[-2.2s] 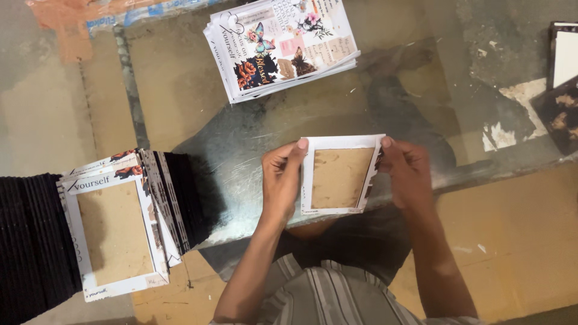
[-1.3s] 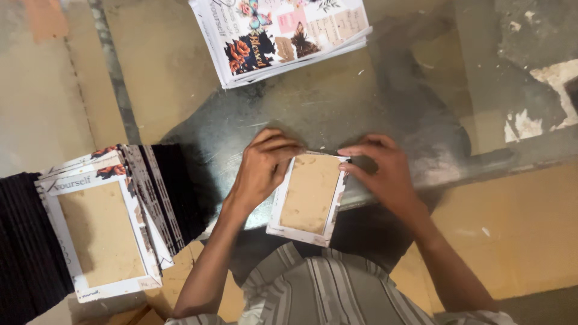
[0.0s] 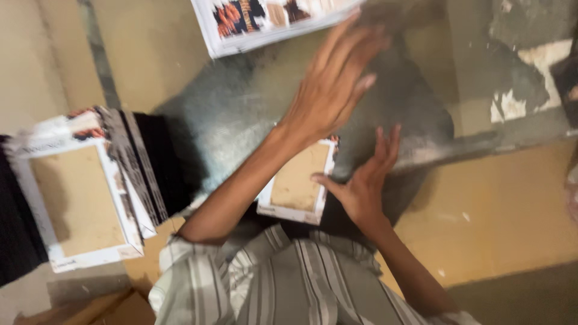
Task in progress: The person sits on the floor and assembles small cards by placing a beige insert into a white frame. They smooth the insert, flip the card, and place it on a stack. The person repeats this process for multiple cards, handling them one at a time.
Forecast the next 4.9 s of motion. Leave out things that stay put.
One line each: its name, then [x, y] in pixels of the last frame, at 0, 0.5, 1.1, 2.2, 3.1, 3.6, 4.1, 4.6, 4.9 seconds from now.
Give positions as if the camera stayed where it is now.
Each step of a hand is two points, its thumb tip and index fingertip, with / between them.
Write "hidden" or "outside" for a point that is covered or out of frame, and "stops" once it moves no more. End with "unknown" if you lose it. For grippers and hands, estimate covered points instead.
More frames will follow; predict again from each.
floral paper-wrapped beige card: [298, 179] [321, 173] [105, 185] [82, 155] stops
floral paper-wrapped beige card: [275, 16] [275, 16] [275, 16] outside outside outside [314, 153] [333, 131] [330, 130]
left hand: [368, 102]/[382, 74] [358, 131]/[334, 122] [170, 256]/[128, 210] outside outside outside [243, 96]/[230, 51] [303, 115]/[326, 94] [305, 121]/[319, 96]
right hand: [313, 179]/[380, 133] [318, 195]/[371, 134] [336, 153]/[371, 104] [341, 138]/[369, 107] [348, 131]/[374, 105] [373, 121]/[411, 89] [360, 149]/[353, 138] [361, 111]/[355, 93] [363, 116]/[350, 98]

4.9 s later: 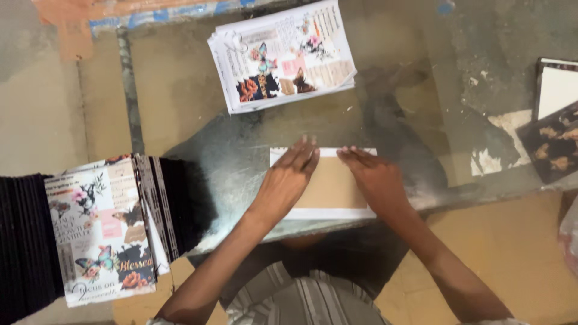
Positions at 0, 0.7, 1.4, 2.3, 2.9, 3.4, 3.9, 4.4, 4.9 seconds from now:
floral paper-wrapped beige card: [325, 183] [322, 183] [333, 217] [334, 174] [334, 166] [338, 189] [336, 185] [334, 192] [337, 198]
left hand: [302, 176]/[314, 154] [313, 151]/[296, 142] [323, 210]/[353, 152] [305, 172]/[318, 154] [326, 146]/[305, 150] [320, 143]/[331, 152] [316, 136]/[324, 145] [322, 148]/[323, 141] [313, 158]/[319, 150]
right hand: [355, 171]/[342, 155] [317, 195]/[358, 138] [357, 210]/[358, 200] [371, 170]/[369, 151] [348, 188]/[396, 139] [383, 154]/[366, 156] [378, 148]/[362, 154] [361, 155]/[355, 155] [360, 164]/[362, 145]

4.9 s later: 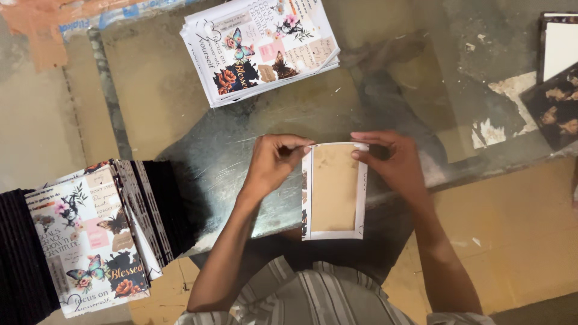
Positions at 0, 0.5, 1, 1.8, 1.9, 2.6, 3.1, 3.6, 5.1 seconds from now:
floral paper-wrapped beige card: [334, 191] [337, 194] [334, 181] [332, 194] [330, 192] [356, 156] [349, 144] [369, 144] [322, 188]
left hand: [305, 153]/[311, 144] [317, 178]/[328, 154] [321, 90]/[336, 72] [374, 115]/[382, 91] [357, 125]/[347, 100] [317, 209]/[323, 174] [280, 170]/[284, 156] [307, 185]/[296, 162] [304, 157]/[310, 152]
right hand: [355, 155]/[355, 136] [345, 190]/[349, 140] [342, 189]/[343, 153] [335, 209]/[389, 151] [330, 220]/[373, 155] [375, 158]/[378, 140] [367, 156]/[374, 141] [382, 163]/[400, 144] [345, 152]/[344, 146]

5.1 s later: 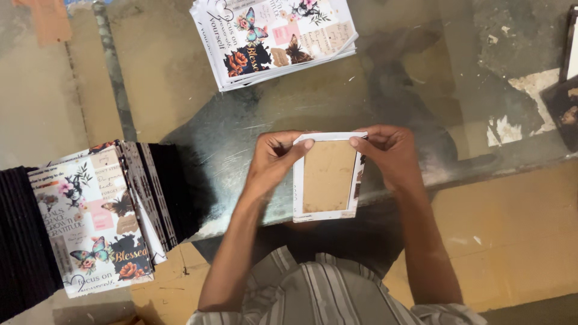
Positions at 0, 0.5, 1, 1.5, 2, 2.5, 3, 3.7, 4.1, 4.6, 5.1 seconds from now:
floral paper-wrapped beige card: [328, 176] [323, 190] [318, 188] [317, 191] [327, 185] [204, 135] [145, 211] [128, 196] [114, 202] [102, 199] [100, 198]
left hand: [312, 144]/[318, 139] [307, 173]/[310, 130] [303, 175]/[314, 145] [300, 174]/[313, 153] [308, 139]/[302, 125] [129, 201]/[115, 187] [180, 264]/[122, 220] [165, 270]/[71, 243] [119, 264]/[103, 245] [166, 241]/[114, 224] [300, 179]/[287, 164]
right hand: [354, 141]/[353, 135] [344, 160]/[338, 151] [327, 188]/[322, 146] [329, 188]/[321, 161] [331, 218]/[364, 146] [363, 154]/[422, 118] [344, 151]/[373, 112] [350, 136]/[376, 105] [356, 137]/[378, 108] [359, 140]/[378, 111] [359, 140]/[376, 114]

